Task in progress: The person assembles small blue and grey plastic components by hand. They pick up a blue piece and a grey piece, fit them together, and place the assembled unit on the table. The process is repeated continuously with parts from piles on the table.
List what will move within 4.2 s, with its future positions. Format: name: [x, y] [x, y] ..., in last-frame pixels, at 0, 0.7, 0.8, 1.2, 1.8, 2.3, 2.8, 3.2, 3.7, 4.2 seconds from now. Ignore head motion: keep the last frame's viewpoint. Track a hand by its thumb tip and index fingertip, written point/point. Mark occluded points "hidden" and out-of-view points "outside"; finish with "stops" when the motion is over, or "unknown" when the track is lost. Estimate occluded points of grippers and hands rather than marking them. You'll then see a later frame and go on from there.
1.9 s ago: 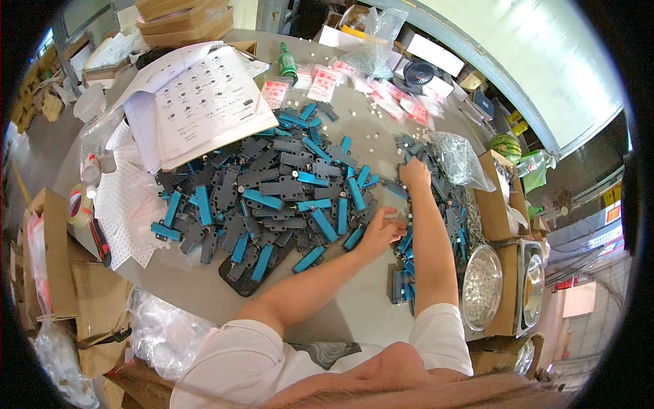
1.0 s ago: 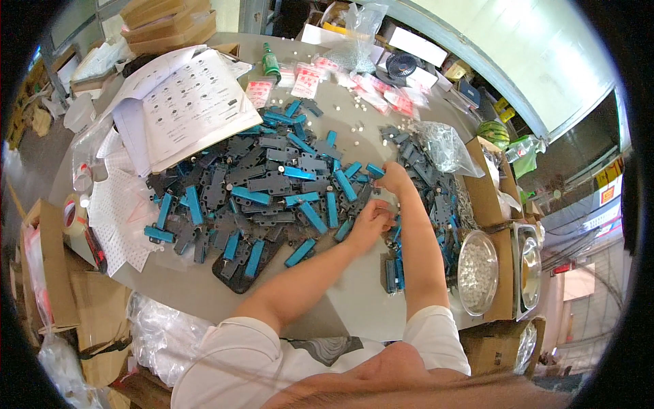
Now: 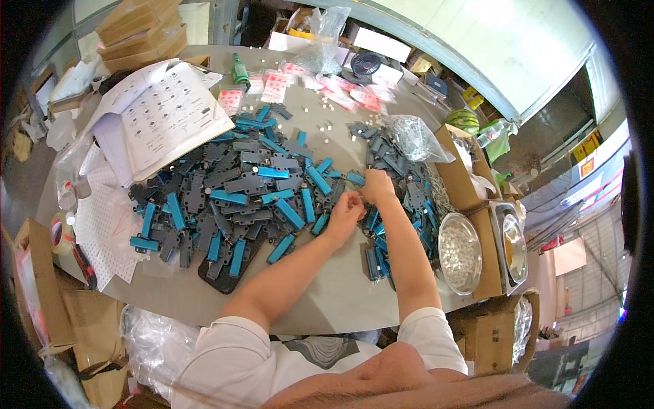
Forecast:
blue and grey plastic latch body: [357, 179] [373, 204] [382, 203] [367, 215] [365, 209] [361, 205] [358, 203] [361, 200] [361, 200] [363, 196]
left hand: [362, 205]/[360, 196] [365, 210]/[365, 195] [366, 212]/[367, 198] [360, 210]/[365, 197] [369, 207]/[369, 196] [360, 198]/[361, 185] [354, 195]/[354, 183] stops
right hand: [362, 191]/[368, 181] [380, 208]/[385, 200] [393, 203]/[399, 196] [372, 208]/[372, 200] [371, 206]/[375, 206] [364, 218]/[374, 204] [366, 215]/[367, 207] [370, 212]/[370, 205] [365, 213]/[370, 204] [376, 207]/[378, 195]

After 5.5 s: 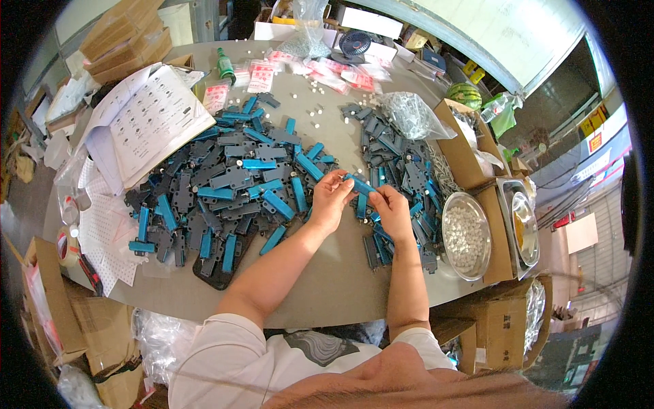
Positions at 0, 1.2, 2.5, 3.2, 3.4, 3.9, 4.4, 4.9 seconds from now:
blue and grey plastic latch body: [361, 186] [347, 180] [351, 179] [353, 180] [355, 179] [352, 179] [348, 182] [355, 180]
grey plastic cover plate: hidden hidden [379, 166] [373, 183] [368, 181] [354, 178] [349, 181] [356, 177]
left hand: [349, 181]/[348, 173] [352, 184]/[345, 172] [358, 184]/[360, 175] [356, 186]/[359, 173] [355, 186]/[359, 173] [348, 185]/[354, 166] [347, 175]/[351, 166] [360, 179]/[364, 176]
right hand: [372, 195]/[373, 196] [352, 169]/[350, 166] [393, 162]/[393, 158] [387, 193]/[390, 191] [380, 198]/[381, 195] [363, 202]/[362, 199] [368, 198]/[372, 192] [365, 199]/[366, 196]

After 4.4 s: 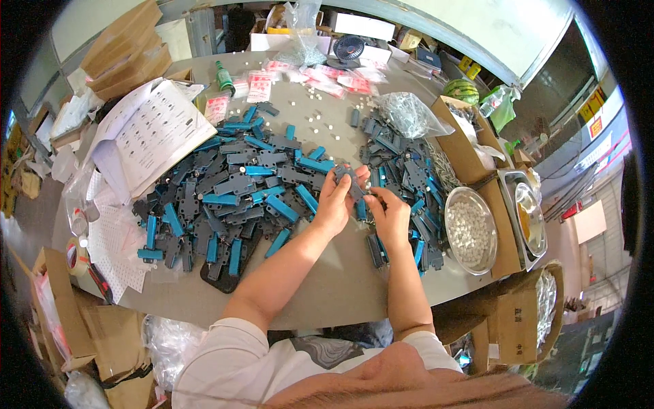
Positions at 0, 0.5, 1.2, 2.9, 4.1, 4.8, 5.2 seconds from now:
blue and grey plastic latch body: [348, 183] [355, 180] [350, 193] [345, 204] hidden hidden hidden
grey plastic cover plate: hidden hidden [396, 173] [346, 203] hidden hidden hidden
blue and grey plastic latch body: hidden hidden [347, 172] [347, 172] [346, 170] [333, 200] [333, 206]
grey plastic cover plate: hidden hidden hidden hidden [354, 196] [359, 195] [333, 204]
left hand: [346, 176]/[350, 168] [359, 179]/[364, 176] [356, 203]/[346, 185] [340, 203]/[342, 199] [342, 181]/[337, 171] [322, 195]/[318, 188] [318, 201]/[327, 198]
right hand: [368, 197]/[372, 191] [366, 198]/[367, 196] [394, 186]/[403, 175] [359, 199]/[363, 194] [370, 199]/[368, 194] [368, 195]/[371, 190] [349, 208]/[343, 195]

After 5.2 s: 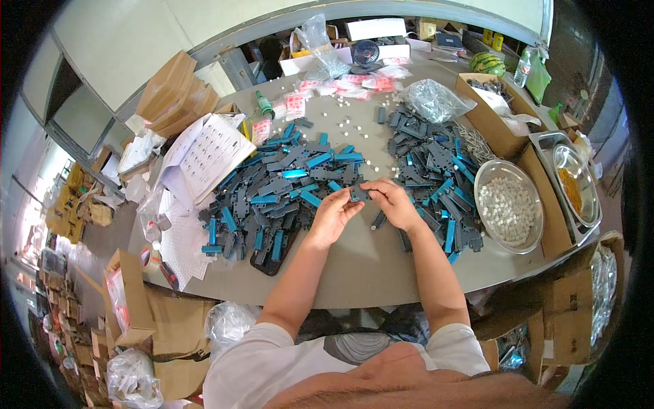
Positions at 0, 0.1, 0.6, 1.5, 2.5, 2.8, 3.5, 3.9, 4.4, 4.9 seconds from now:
blue and grey plastic latch body: [357, 194] [360, 192] [362, 195] [294, 175] hidden hidden hidden hidden hidden hidden
grey plastic cover plate: [359, 193] [358, 192] [361, 196] [293, 178] hidden hidden hidden hidden hidden hidden
blue and grey plastic latch body: [379, 219] [379, 219] [379, 219] [379, 219] [369, 193] [363, 195] [362, 198] [360, 196] [365, 197] hidden
grey plastic cover plate: hidden hidden hidden [395, 184] [393, 188] [378, 186] [365, 197] [363, 195] [367, 196] hidden
left hand: [345, 192]/[355, 189] [344, 192]/[354, 189] [355, 197]/[355, 189] [306, 174]/[296, 165] [352, 194]/[357, 190] [351, 195]/[357, 189] [353, 197]/[360, 191] [355, 198]/[355, 191] [353, 198]/[358, 192] [337, 188]/[326, 170]
right hand: [373, 195]/[367, 184] [371, 197]/[368, 185] [371, 199]/[384, 186] [410, 175]/[407, 173] [409, 190]/[407, 185] [391, 186]/[391, 183] [379, 191]/[379, 187] [378, 187]/[384, 188] [380, 185]/[382, 199] [413, 184]/[408, 178]

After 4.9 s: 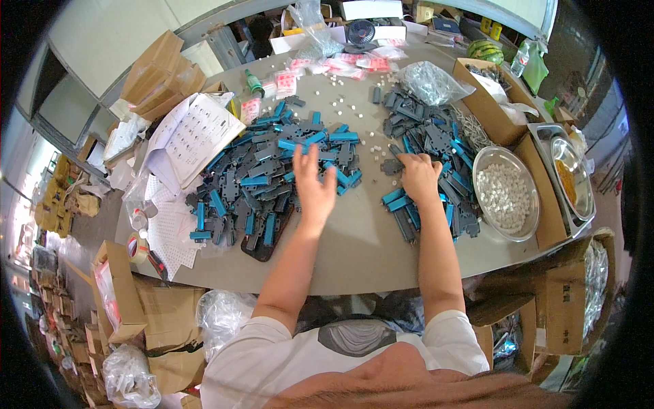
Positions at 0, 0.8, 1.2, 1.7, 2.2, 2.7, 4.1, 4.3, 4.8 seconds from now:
blue and grey plastic latch body: [393, 195] [380, 202] [368, 193] [359, 182] [361, 181] hidden hidden hidden hidden
grey plastic cover plate: [391, 166] [391, 160] [384, 160] [364, 181] [365, 180] hidden hidden hidden hidden
grey plastic cover plate: hidden hidden hidden hidden hidden hidden hidden [437, 122] [366, 180]
left hand: [331, 169]/[320, 151] [377, 209]/[381, 193] [366, 199]/[368, 183] [353, 180]/[360, 175] [354, 183]/[359, 174] [355, 180]/[347, 163] [366, 192]/[372, 184] [374, 191]/[380, 181] [371, 195]/[374, 174]
right hand: [410, 166]/[404, 160] [403, 158]/[403, 153] [393, 161]/[391, 156] [374, 175]/[377, 172] [378, 169]/[382, 182] [401, 168]/[404, 160] [436, 148]/[435, 137] [438, 148]/[436, 139] [379, 193]/[378, 182]

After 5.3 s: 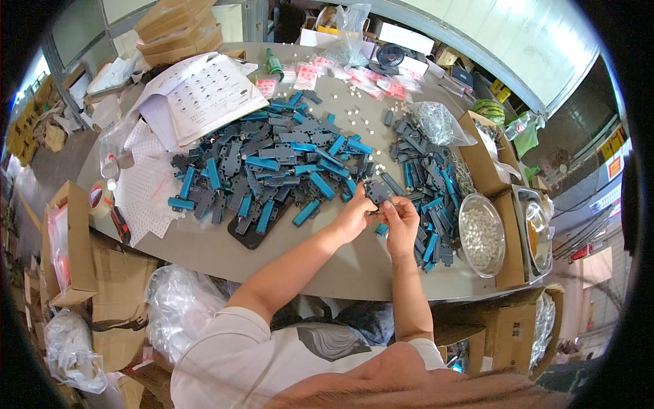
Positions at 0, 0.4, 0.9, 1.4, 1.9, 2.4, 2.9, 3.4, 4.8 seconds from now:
blue and grey plastic latch body: [373, 198] [373, 196] [372, 196] [370, 196] [362, 176] hidden hidden hidden hidden
grey plastic cover plate: [376, 191] [375, 194] [373, 196] [371, 195] [361, 173] hidden hidden hidden hidden
blue and grey plastic latch body: [392, 184] [392, 184] [392, 184] [392, 184] [392, 184] [390, 182] [384, 191] [377, 204] [378, 210]
left hand: [373, 205]/[377, 183] [373, 194]/[377, 187] [368, 189]/[375, 183] [367, 186]/[373, 182] [361, 183]/[374, 181] [344, 173]/[349, 170] [370, 193]/[377, 196] [375, 197]/[380, 193] [375, 195]/[377, 191]
right hand: [388, 204]/[390, 200] [378, 206]/[378, 211] [385, 205]/[374, 217] [381, 206]/[372, 211] [368, 191]/[365, 194] [394, 187]/[395, 173] [428, 184]/[433, 179] [399, 218]/[399, 205] [380, 204]/[386, 207]

